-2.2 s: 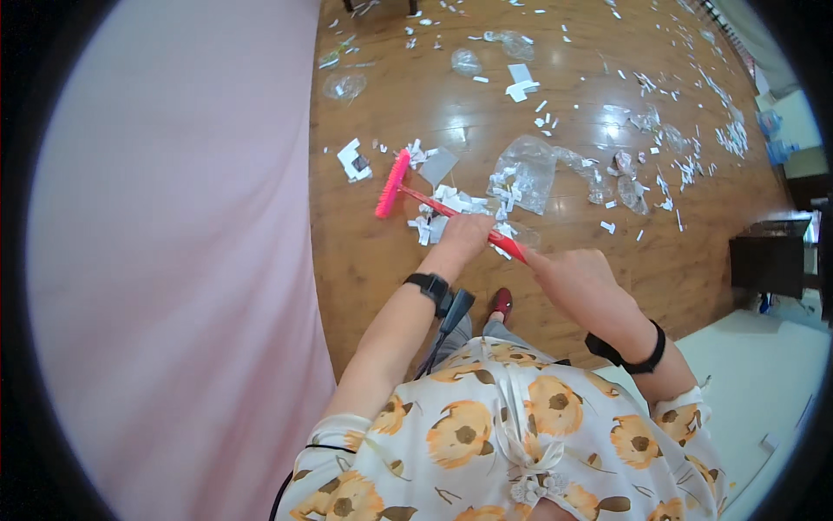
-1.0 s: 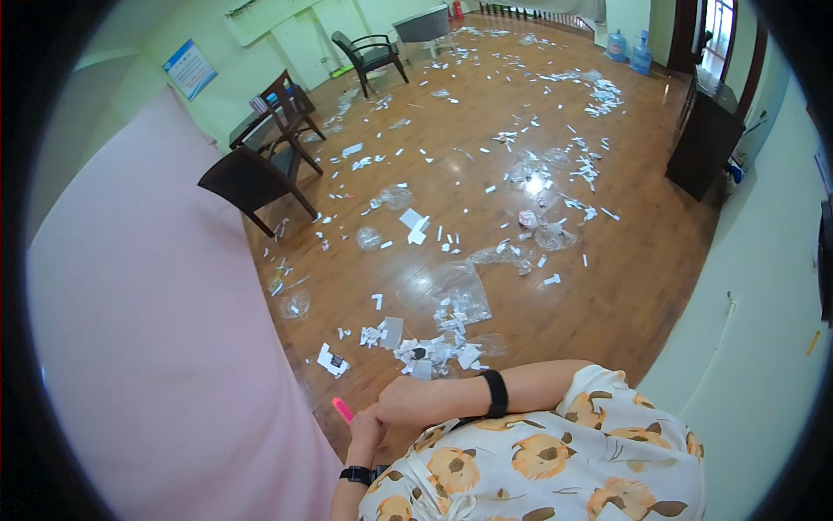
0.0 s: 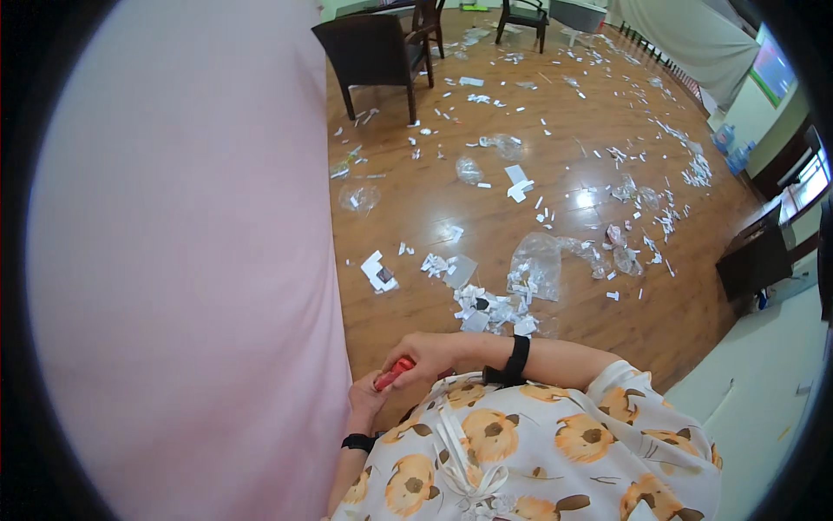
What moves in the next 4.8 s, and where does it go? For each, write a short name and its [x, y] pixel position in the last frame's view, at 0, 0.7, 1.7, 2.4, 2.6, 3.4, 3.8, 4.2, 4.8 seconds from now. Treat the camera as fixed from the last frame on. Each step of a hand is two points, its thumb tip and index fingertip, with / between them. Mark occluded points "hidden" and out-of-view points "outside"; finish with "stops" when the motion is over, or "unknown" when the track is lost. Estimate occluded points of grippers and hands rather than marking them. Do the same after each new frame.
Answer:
red-handled broom with pink head: [388, 378] [390, 333] [380, 254] [362, 159] [358, 167] [373, 228] [451, 248] [450, 214] [392, 152]
left hand: [393, 387]/[388, 378] [394, 349]/[390, 342] [380, 275]/[377, 271] [368, 185]/[370, 174] [363, 188]/[364, 180] [373, 257]/[375, 253] [446, 276]/[452, 268] [450, 236]/[451, 231] [405, 184]/[412, 176]
right hand: [398, 388]/[393, 378] [392, 322]/[388, 323] [391, 231]/[386, 230] [367, 136]/[367, 132] [361, 144]/[363, 142] [385, 205]/[384, 200] [470, 237]/[466, 228] [465, 213]/[463, 201] [382, 123]/[385, 120]

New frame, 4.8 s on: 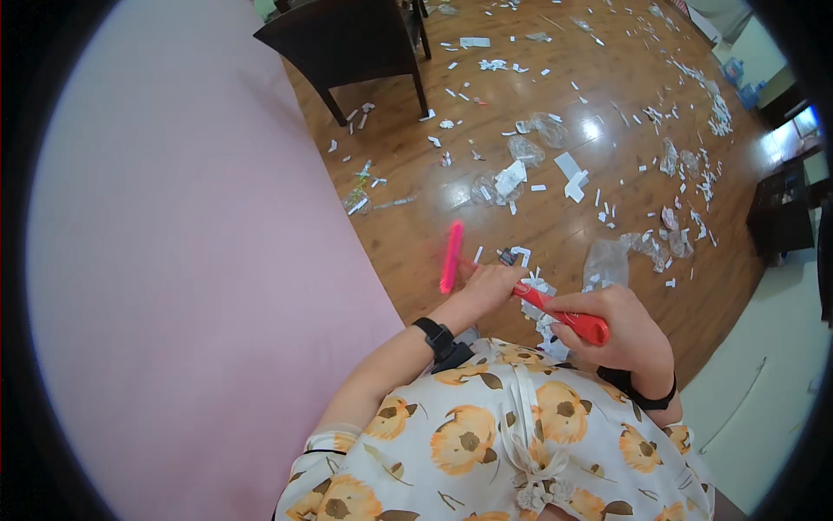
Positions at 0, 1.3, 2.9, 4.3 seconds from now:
red-handled broom with pink head: [523, 290] [422, 107] [362, 79] [409, 90]
left hand: [519, 291]/[524, 275] [425, 140]/[423, 133] [388, 95]/[389, 97] [458, 120]/[457, 120]
right hand: [560, 331]/[556, 312] [445, 72]/[436, 71] [383, 79]/[386, 76] [463, 70]/[462, 66]

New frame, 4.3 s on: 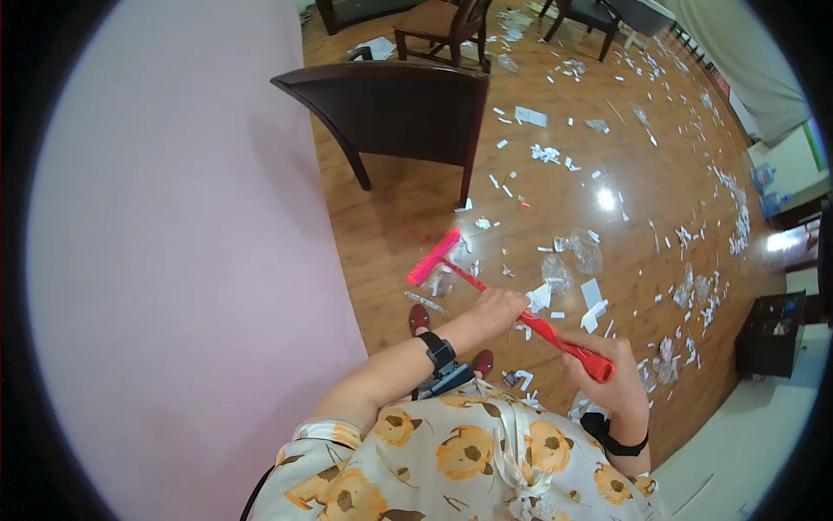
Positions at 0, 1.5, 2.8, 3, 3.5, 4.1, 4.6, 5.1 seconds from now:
red-handled broom with pink head: [479, 285] [449, 370] [449, 363] [452, 364] [464, 367] [467, 371] [456, 376] [462, 386]
left hand: [518, 314]/[518, 312] [457, 370]/[465, 354] [459, 366]/[464, 350] [462, 365]/[465, 348] [469, 368]/[480, 354] [471, 372]/[480, 356] [466, 369]/[478, 345] [467, 387]/[479, 356]
right hand: [567, 361]/[565, 340] [442, 404]/[441, 387] [441, 399]/[439, 387] [441, 400]/[446, 390] [458, 403]/[455, 391] [462, 403]/[460, 392] [460, 408]/[461, 396] [467, 411]/[477, 401]

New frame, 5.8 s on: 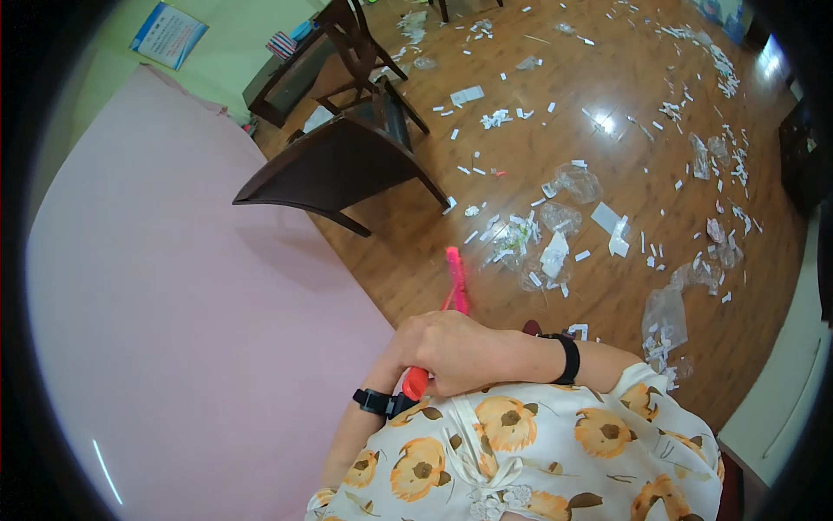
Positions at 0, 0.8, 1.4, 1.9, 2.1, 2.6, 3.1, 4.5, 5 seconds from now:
red-handled broom with pink head: [448, 306] [452, 257] [389, 202] [422, 171] [391, 147] [351, 163] [360, 145] [389, 170] [368, 155]
dark wooden armchair with black seat: [345, 163] [345, 163] [342, 157] [347, 156] [351, 161] [347, 168] [346, 159] [349, 198] [341, 193]
left hand: [443, 356]/[444, 323] [469, 267]/[480, 252] [338, 144]/[327, 125] [340, 159]/[325, 136] [339, 159]/[326, 157] [336, 181]/[330, 160] [334, 158]/[331, 152] [341, 230]/[326, 224] [325, 214]/[309, 209]
right hand: [425, 376]/[422, 362] [436, 291]/[434, 277] [409, 241]/[406, 229] [420, 176]/[416, 164] [388, 145]/[373, 118] [351, 166]/[337, 146] [359, 144]/[348, 135] [382, 168]/[369, 156] [365, 156]/[353, 146]

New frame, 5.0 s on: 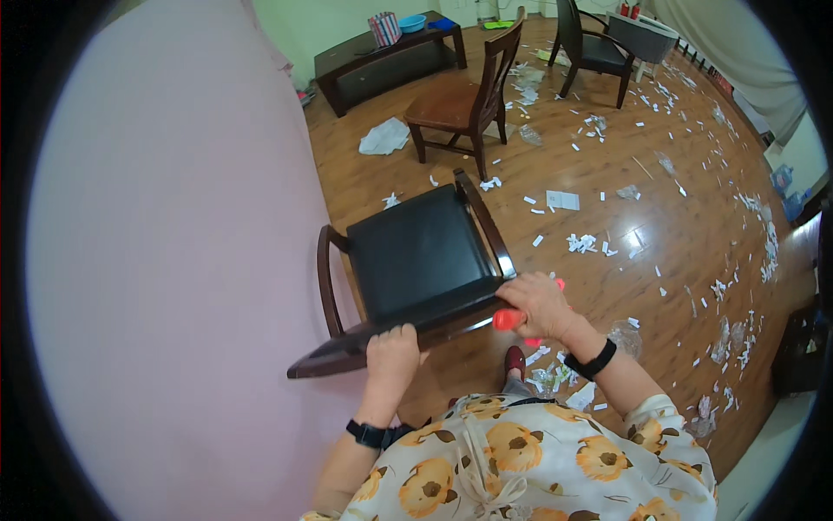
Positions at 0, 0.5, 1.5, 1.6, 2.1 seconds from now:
red-handled broom with pink head: [519, 320] [482, 339] [548, 380] stops
dark wooden armchair with black seat: [414, 280] [415, 261] [386, 290] [388, 289] [423, 263]
left hand: [425, 352]/[407, 342] [391, 354]/[375, 337] [462, 314]/[454, 287] [470, 310]/[461, 285] [477, 294]/[458, 299]
right hand: [513, 316]/[503, 296] [480, 345]/[470, 312] [559, 391]/[557, 384] [555, 393]/[554, 388] [547, 373]/[532, 368]

